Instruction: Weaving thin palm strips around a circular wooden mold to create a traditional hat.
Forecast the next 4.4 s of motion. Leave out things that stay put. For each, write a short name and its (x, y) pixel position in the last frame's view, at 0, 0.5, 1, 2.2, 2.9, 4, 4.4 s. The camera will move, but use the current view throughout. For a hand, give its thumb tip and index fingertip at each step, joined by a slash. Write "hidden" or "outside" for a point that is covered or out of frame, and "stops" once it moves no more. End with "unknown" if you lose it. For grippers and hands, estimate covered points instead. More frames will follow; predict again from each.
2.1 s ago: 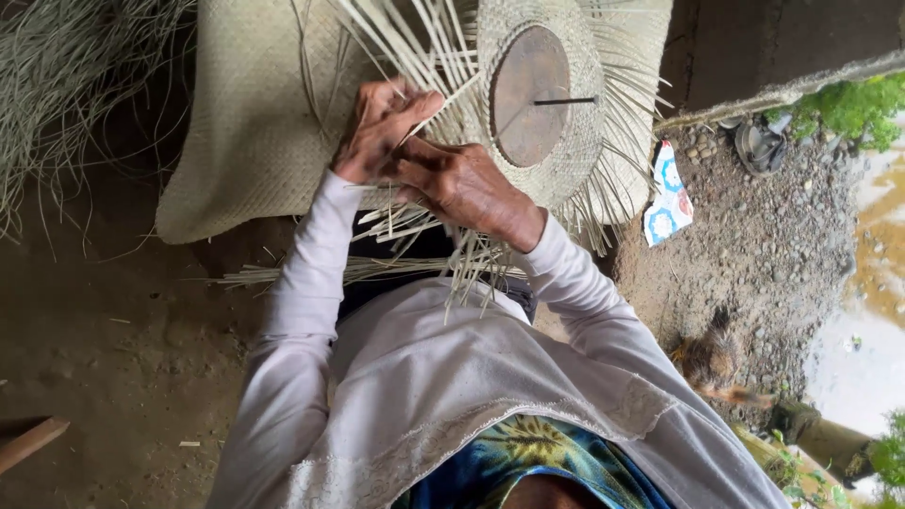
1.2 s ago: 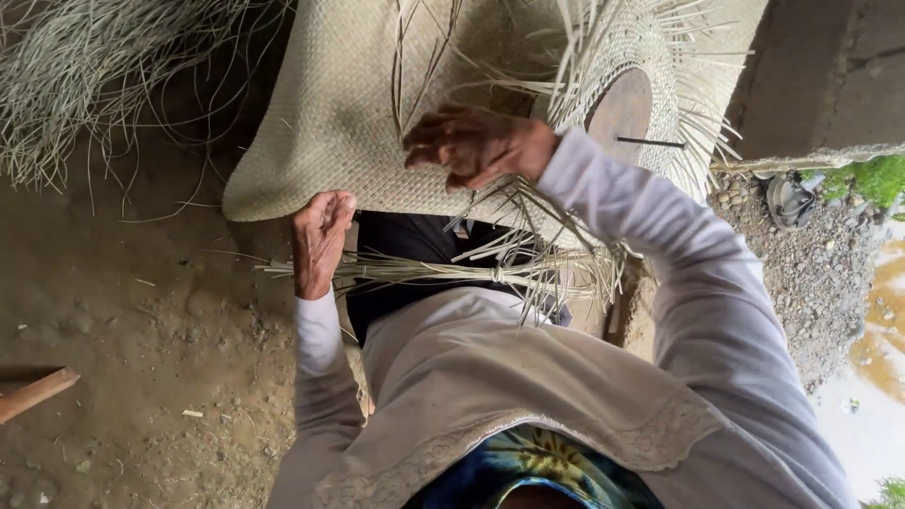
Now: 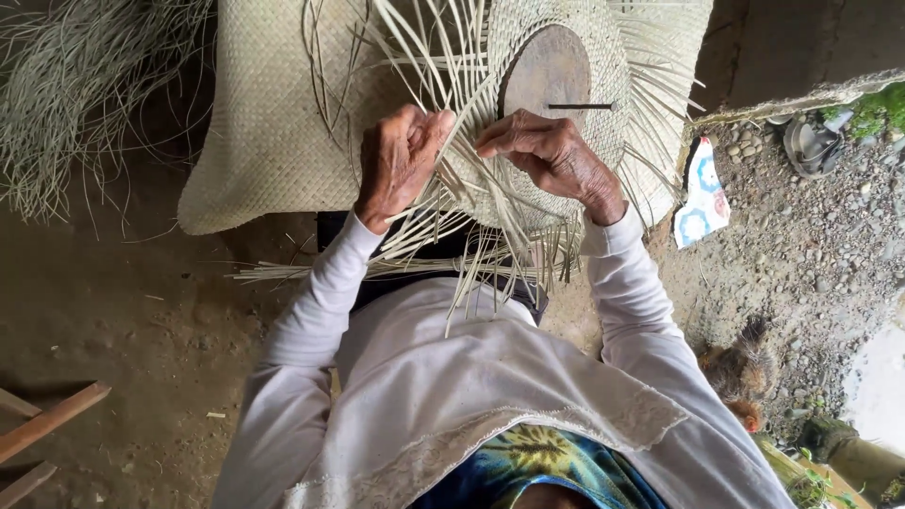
woven palm hat on wooden mold: (544, 110) (538, 104) (529, 121) (556, 127) (553, 119) (544, 123) (543, 124)
left hand: (442, 115)/(429, 133) (443, 132)/(433, 133) (427, 135)/(416, 165) (411, 147)/(420, 137) (434, 141)/(441, 156) (438, 129)/(420, 142) (430, 130)/(442, 132)
right hand: (506, 137)/(497, 154) (490, 150)/(480, 154) (477, 81)/(474, 42) (433, 134)/(438, 128) (443, 137)/(438, 137) (447, 103)/(447, 92) (465, 79)/(465, 75)

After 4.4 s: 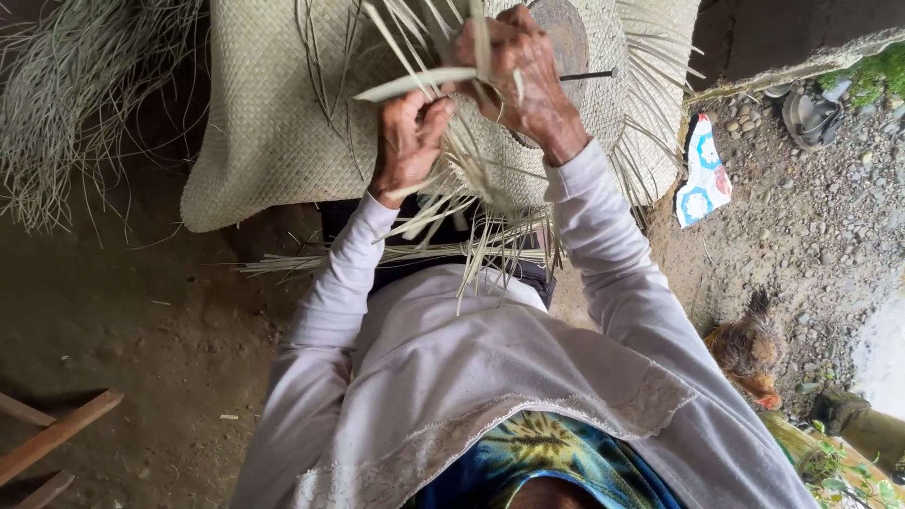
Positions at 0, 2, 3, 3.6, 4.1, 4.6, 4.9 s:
left hand: (431, 105)/(443, 108) (446, 85)/(455, 84) (451, 73)/(446, 68) (465, 75)/(450, 66) (468, 71)/(457, 69) (476, 72)/(475, 68) (471, 69)/(452, 50)
right hand: (464, 52)/(464, 46) (463, 55)/(477, 45) (493, 64)/(496, 62) (506, 44)/(496, 48) (483, 40)/(492, 17) (499, 37)/(500, 34) (480, 45)/(506, 42)

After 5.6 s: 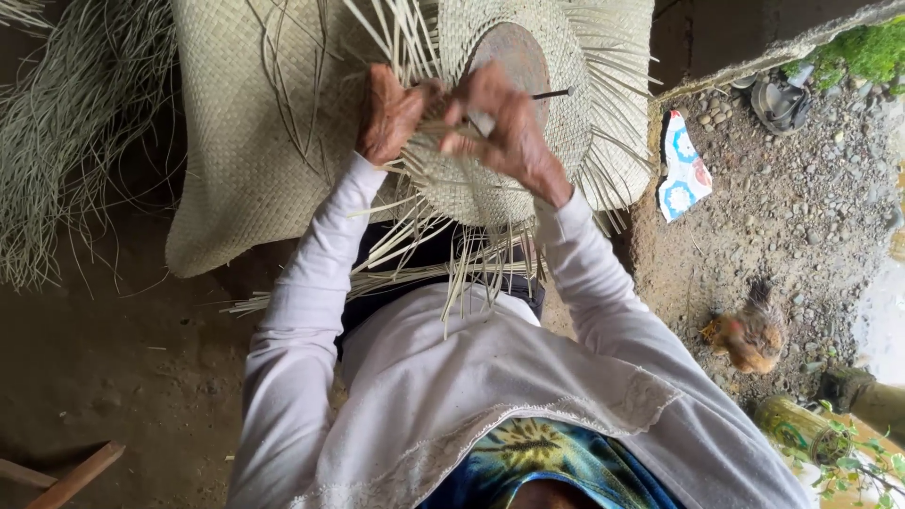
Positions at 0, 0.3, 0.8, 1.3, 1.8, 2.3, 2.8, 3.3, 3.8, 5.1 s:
woven palm hat on wooden mold: (506, 107) (502, 108) (510, 113) (508, 113) (527, 202) stops
tied bundle of palm strips: (400, 277) (400, 277) (400, 277) (400, 277) (400, 277) (454, 281) (449, 282) (445, 288) (464, 363) (464, 363)
single palm strip: hidden hidden hidden hidden hidden hidden (575, 274) (623, 295) (466, 332) (341, 331)
left hand: (439, 83)/(415, 93) (433, 92)/(398, 119) (441, 96)/(431, 129) (428, 121)/(431, 129) (324, 197)/(342, 189) (441, 287)/(435, 261) (439, 291)/(443, 276) (442, 295)/(438, 290) (514, 392)/(523, 352) (127, 481)/(182, 403)
right hand: (435, 137)/(448, 113) (540, 106)/(537, 115) (549, 77)/(511, 102) (541, 76)/(517, 88) (679, 211)/(670, 217) (602, 258)/(594, 263) (600, 259)/(600, 264) (853, 323)/(845, 317) (541, 385)/(532, 377) (702, 266)/(694, 268)

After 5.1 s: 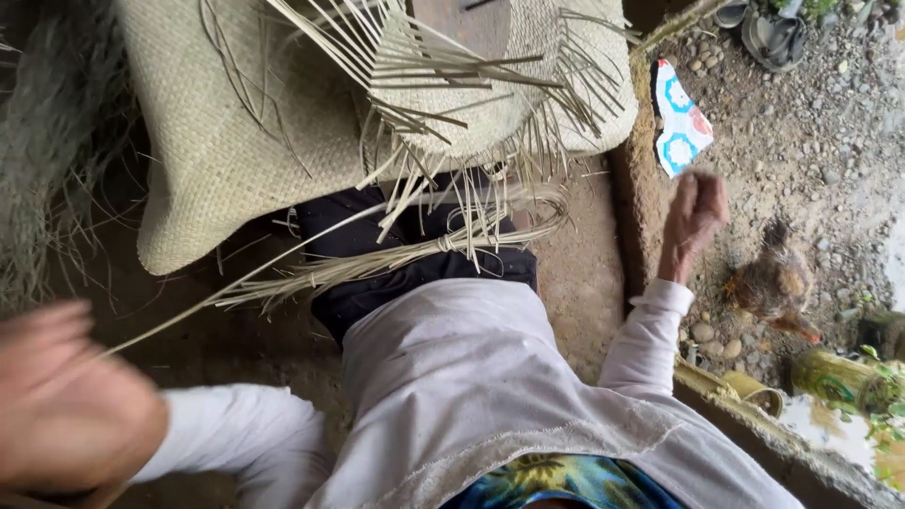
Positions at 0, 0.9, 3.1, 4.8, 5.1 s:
single palm strip: (269, 266) (470, 259) (249, 76) (388, 65) (337, 70)
left hand: outside/(65, 350) (469, 265)/(476, 272) (171, 202)/(177, 188) (262, 207)/(289, 221) (298, 134)/(336, 155)
right hand: (694, 174)/(685, 179) (476, 267)/(477, 263) outside outside (374, 38)/outside

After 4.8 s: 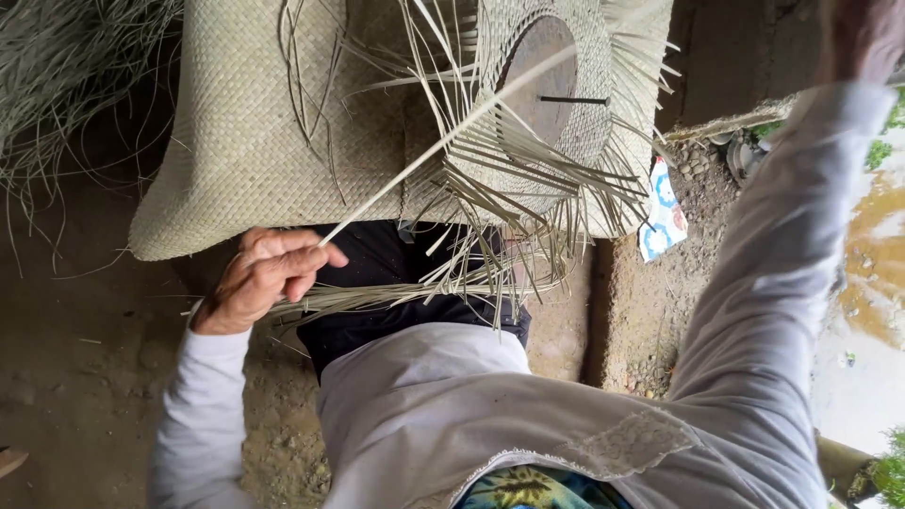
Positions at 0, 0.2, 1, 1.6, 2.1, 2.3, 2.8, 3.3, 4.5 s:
woven palm hat on wooden mold: (540, 106) (540, 106) (535, 124) stops
single palm strip: (460, 127) (463, 162) (443, 153) (453, 138) (450, 112) (451, 109) hidden hidden hidden
left hand: (330, 250)/(347, 265) (412, 210)/(433, 232) (401, 192)/(410, 186) (445, 155)/(435, 149) (428, 144)/(427, 147) (428, 143)/(426, 147) (431, 148)/(428, 149) (427, 143)/(428, 144) (431, 143)/(441, 133)
right hand: (851, 15)/(848, 0) (508, 146)/(500, 106) (481, 117)/(476, 123) (471, 116)/(469, 127) (475, 83)/(489, 66) (472, 94)/(480, 79) (437, 120)/(436, 132) (446, 147)/(422, 143) (438, 119)/(443, 119)

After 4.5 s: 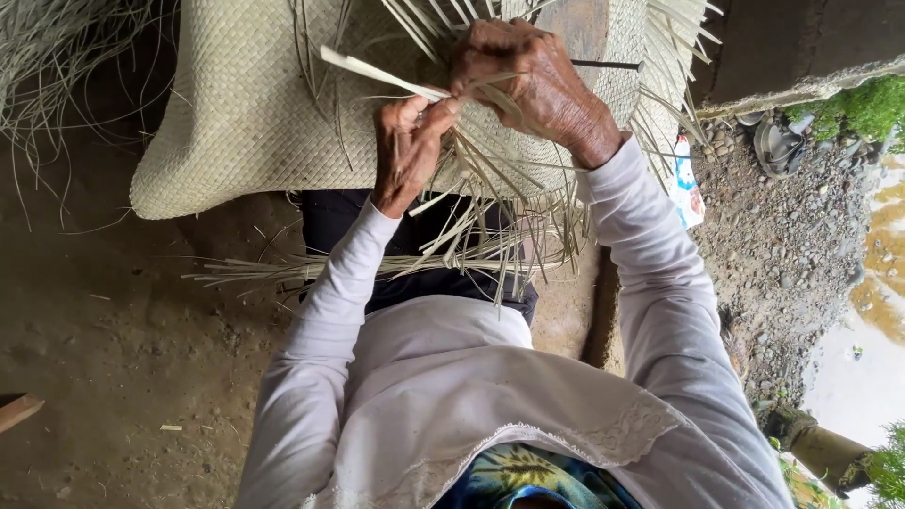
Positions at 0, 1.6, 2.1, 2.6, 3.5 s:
left hand: (449, 111)/(460, 100) (469, 95)/(472, 84) (437, 74)/(471, 68) (464, 85)/(460, 79) (426, 70)/(479, 73)
right hand: (459, 83)/(465, 83) (472, 45)/(476, 45) (494, 60)/(486, 61) (482, 61)/(487, 56) (497, 45)/(486, 36)

